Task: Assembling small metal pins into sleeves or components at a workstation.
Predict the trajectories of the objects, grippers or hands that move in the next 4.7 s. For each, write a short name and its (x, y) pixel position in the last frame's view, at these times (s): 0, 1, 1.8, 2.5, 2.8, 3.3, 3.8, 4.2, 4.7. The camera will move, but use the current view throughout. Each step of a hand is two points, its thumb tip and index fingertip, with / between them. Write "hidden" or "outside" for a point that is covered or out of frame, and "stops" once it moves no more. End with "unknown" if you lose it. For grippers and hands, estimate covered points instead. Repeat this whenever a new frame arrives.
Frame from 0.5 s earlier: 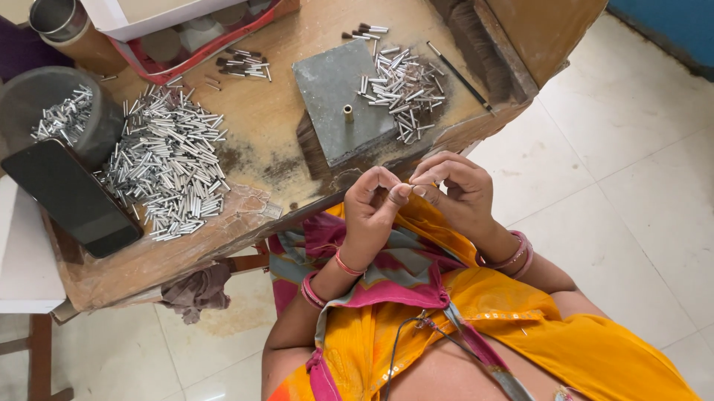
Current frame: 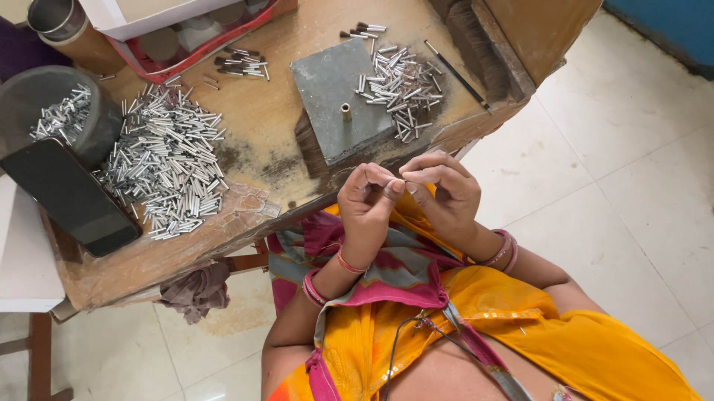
small tuft of brown bristles: (399, 182) (373, 134) (346, 146) (325, 155) hidden hidden hidden (371, 197) (377, 195)
left hand: (401, 182)/(390, 185) (314, 172)/(312, 154) (302, 156)/(297, 139) (317, 164)/(312, 159) (315, 167)/(305, 145) (318, 173)/(310, 154) (319, 168)/(313, 153) (359, 200)/(363, 187) (372, 189)/(372, 189)
right hand: (408, 183)/(407, 177) (376, 132)/(374, 126) (323, 169)/(318, 153) (334, 159)/(334, 149) (350, 184)/(349, 176) (352, 190)/(345, 177) (351, 184)/(350, 178) (374, 193)/(370, 196) (382, 202)/(381, 186)

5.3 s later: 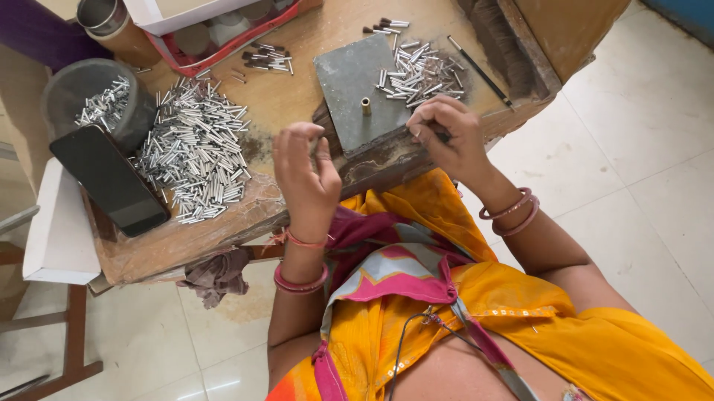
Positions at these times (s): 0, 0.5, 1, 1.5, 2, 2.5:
small brass tube: (366, 106) (366, 106) (356, 118) stops
small tuft of brown bristles: (415, 134) (414, 137) (412, 130) (370, 107) stops
left hand: (321, 142)/(317, 132) (374, 115)/(355, 94) (374, 120)/(357, 118) (371, 122)/(359, 117) stops
right hand: (415, 126)/(416, 122) (413, 129)/(415, 124) (409, 122)/(409, 119) (373, 103)/(367, 97) (372, 112)/(366, 104) (375, 125)/(362, 93)

